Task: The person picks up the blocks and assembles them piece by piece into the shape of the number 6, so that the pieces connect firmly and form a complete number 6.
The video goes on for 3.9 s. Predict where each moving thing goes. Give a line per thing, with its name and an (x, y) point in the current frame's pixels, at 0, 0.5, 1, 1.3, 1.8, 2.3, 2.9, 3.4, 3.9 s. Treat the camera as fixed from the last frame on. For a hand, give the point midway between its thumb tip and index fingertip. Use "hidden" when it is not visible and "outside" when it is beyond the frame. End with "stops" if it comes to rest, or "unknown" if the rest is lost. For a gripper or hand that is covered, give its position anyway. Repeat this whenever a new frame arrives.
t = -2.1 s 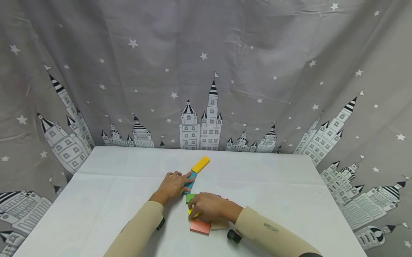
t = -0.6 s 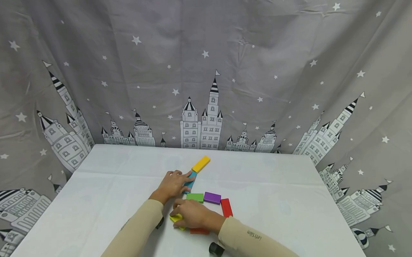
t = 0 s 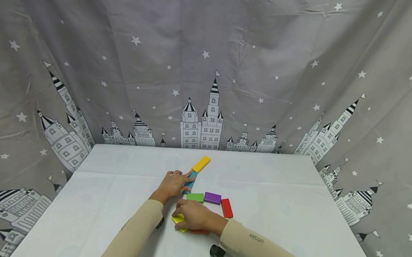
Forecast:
right hand: (166, 222) (171, 218) (184, 220) (186, 225) (189, 229) stops

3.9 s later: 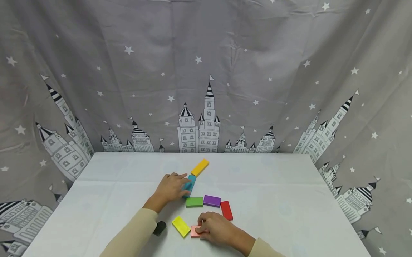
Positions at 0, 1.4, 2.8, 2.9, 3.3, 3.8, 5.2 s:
bright yellow block: (181, 226) (182, 226) (177, 220) (177, 220) (177, 220) (178, 214) (179, 209)
left hand: (184, 187) (180, 231) (172, 224) (173, 224) (173, 222) (172, 217) (174, 210)

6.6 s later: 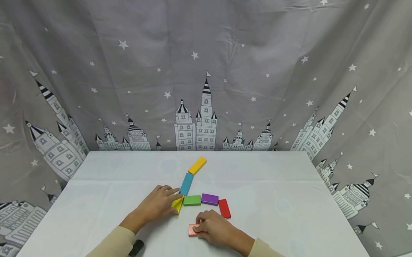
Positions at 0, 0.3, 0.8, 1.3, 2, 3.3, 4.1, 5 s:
pink block: (198, 231) (198, 231) (198, 231) (198, 230) (198, 230) (179, 229) (175, 225) (175, 225)
left hand: (174, 204) (175, 199) (177, 199) stops
right hand: (187, 232) (187, 232) (186, 233) (189, 232) (188, 234) (168, 232) (164, 228) (164, 228)

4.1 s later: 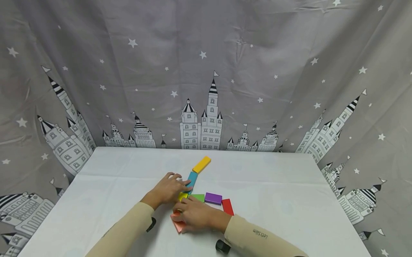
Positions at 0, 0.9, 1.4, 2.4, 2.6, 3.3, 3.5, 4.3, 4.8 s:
plain wooden block: hidden hidden (220, 227) (221, 225) (219, 225) (203, 230) (199, 232) (192, 233) (193, 233)
right hand: (168, 225) (168, 225) (191, 221) (209, 228) (207, 228) (190, 234) (185, 236) (179, 238) (190, 225)

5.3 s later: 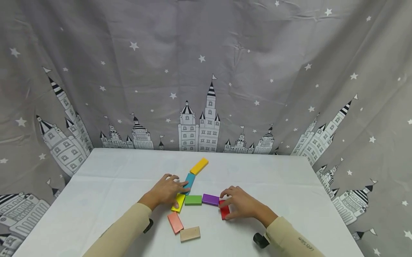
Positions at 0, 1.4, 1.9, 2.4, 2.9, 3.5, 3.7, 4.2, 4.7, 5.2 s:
red block: (225, 210) (215, 219) (209, 223) stops
right hand: (213, 213) (205, 224) (198, 227) (196, 228) (198, 222) (202, 204) stops

